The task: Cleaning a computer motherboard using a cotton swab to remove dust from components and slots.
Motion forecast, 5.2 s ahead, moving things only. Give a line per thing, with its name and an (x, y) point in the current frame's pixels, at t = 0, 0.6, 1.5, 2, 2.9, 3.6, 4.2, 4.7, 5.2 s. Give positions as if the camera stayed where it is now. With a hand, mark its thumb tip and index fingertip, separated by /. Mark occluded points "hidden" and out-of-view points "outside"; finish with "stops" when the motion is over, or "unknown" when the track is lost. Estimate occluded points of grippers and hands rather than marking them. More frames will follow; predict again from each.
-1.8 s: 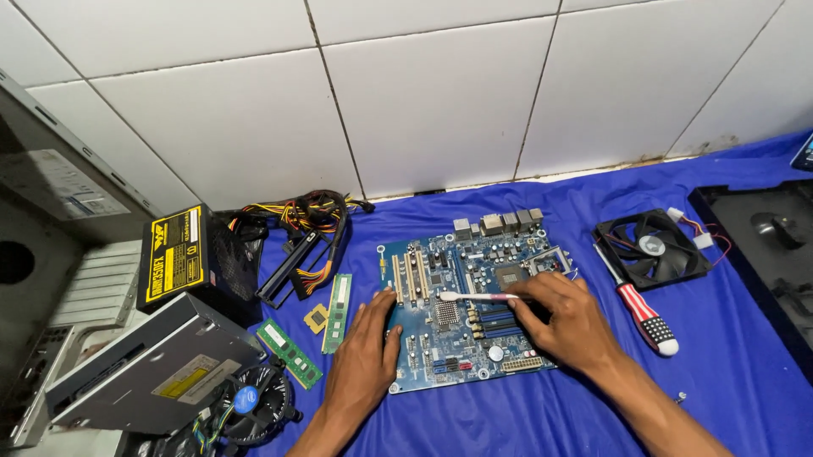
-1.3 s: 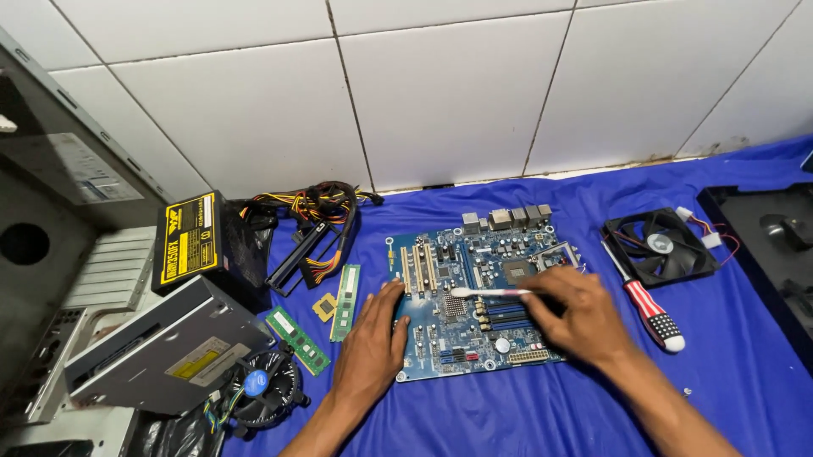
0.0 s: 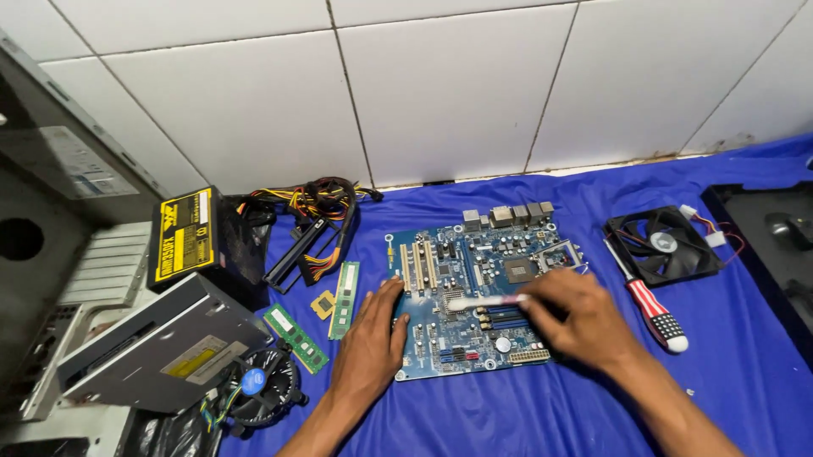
white and pink toothbrush: (495, 301) (491, 299) (509, 271) (498, 273) (486, 289) (488, 278) (490, 288) (484, 290) (476, 295)
right hand: (525, 304)/(522, 299) (518, 303)/(516, 295) (535, 279)/(531, 272) (527, 284)/(529, 275) (514, 292)/(505, 285) (517, 284)/(506, 275) (525, 291)/(513, 286) (519, 295)/(506, 290) (515, 300)/(495, 294)

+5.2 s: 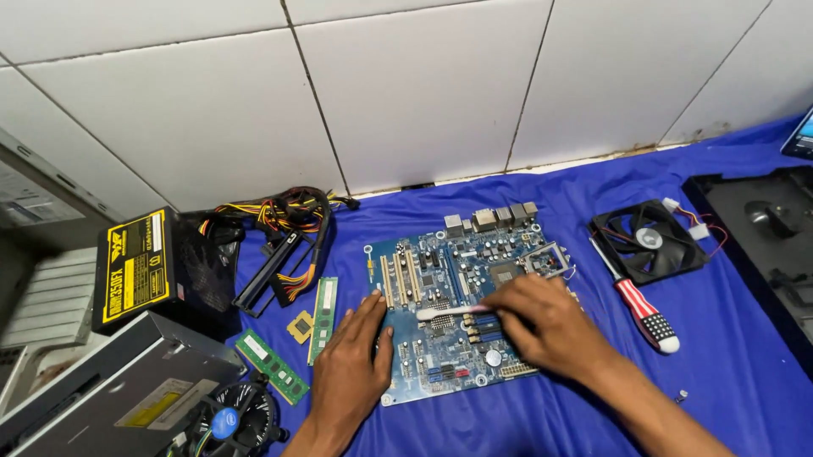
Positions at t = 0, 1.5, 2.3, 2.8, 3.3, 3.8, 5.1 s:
white and pink toothbrush: (462, 310) (474, 312) (480, 314) (492, 305) (457, 298) (440, 273) (514, 291)
right hand: (504, 313)/(483, 307) (506, 314)/(499, 310) (512, 313)/(507, 313) (527, 301)/(522, 302) (490, 307)/(477, 296) (472, 279)/(455, 272) (557, 293)/(540, 284)

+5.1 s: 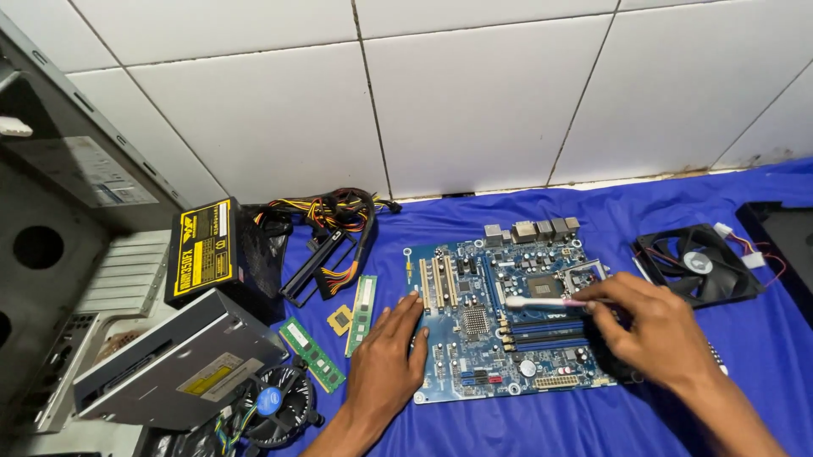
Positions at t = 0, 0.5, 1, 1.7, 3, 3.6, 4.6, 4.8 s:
white and pink toothbrush: (553, 302) (549, 321) (527, 361) (561, 317) (572, 251) (566, 285) (550, 315) (556, 304)
blue computer motherboard: (508, 315) (508, 315) (508, 315) (508, 315) (499, 297) stops
left hand: (425, 331)/(421, 301) (424, 331)/(421, 300) (426, 331)/(422, 299) (425, 332)/(419, 296) (419, 295)/(421, 273) (460, 334)/(457, 286) stops
right hand: (597, 308)/(580, 297) (591, 335)/(576, 324) (536, 416)/(538, 382) (602, 366)/(584, 336) (569, 275)/(569, 269) (610, 304)/(585, 277) (570, 318)/(570, 308) (583, 306)/(581, 300)

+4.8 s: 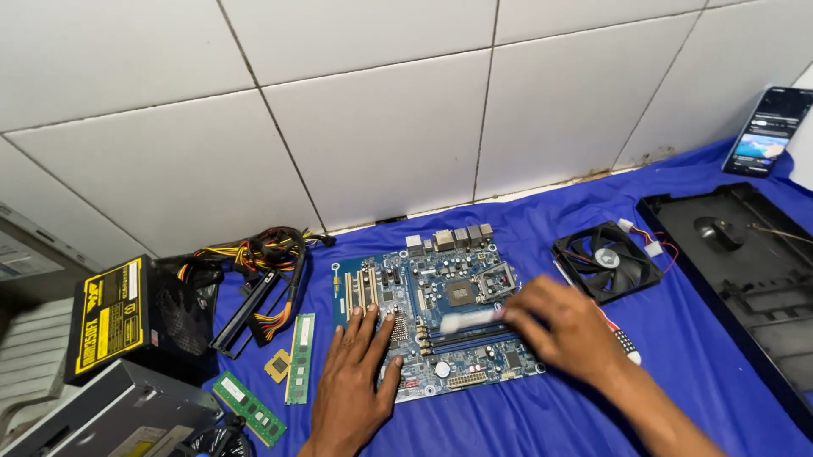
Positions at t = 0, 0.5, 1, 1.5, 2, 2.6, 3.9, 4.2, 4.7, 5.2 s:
white and pink toothbrush: (483, 317) (486, 303) (487, 299) (449, 303) (421, 325) (423, 325) (426, 321) (439, 315) (428, 325) (424, 330)
right hand: (506, 316)/(505, 310) (510, 305)/(509, 298) (507, 303)/(507, 292) (497, 320)/(466, 302) (467, 336)/(434, 324) (477, 335)/(445, 321) (477, 333)/(444, 319) (489, 322)/(457, 311) (483, 330)/(446, 323) (477, 341)/(443, 327)

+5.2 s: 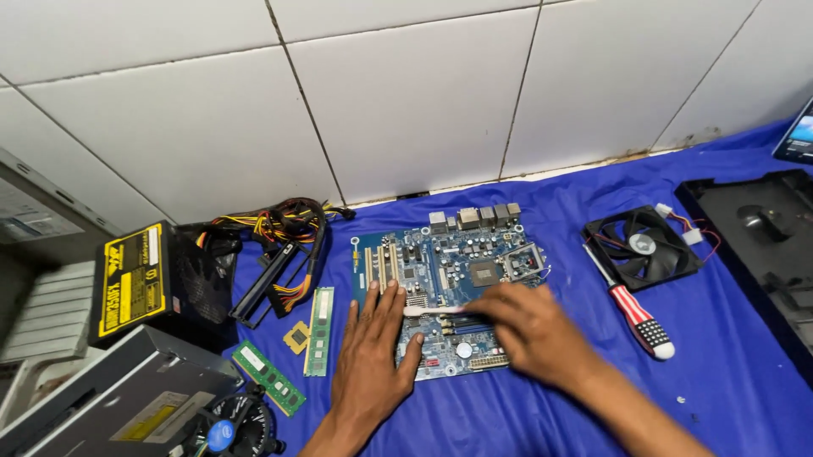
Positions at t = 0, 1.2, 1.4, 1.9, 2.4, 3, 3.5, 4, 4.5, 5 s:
white and pink toothbrush: (445, 310) (460, 294) (464, 292) (448, 302) (445, 305) (448, 306) (450, 304) (455, 292) (466, 282) (456, 293)
right hand: (500, 323)/(465, 307) (515, 306)/(482, 294) (515, 302)/(486, 289) (509, 313)/(473, 299) (503, 320)/(467, 303) (509, 318)/(471, 303) (508, 317)/(474, 303) (512, 307)/(479, 295) (518, 302)/(487, 284) (510, 309)/(479, 296)

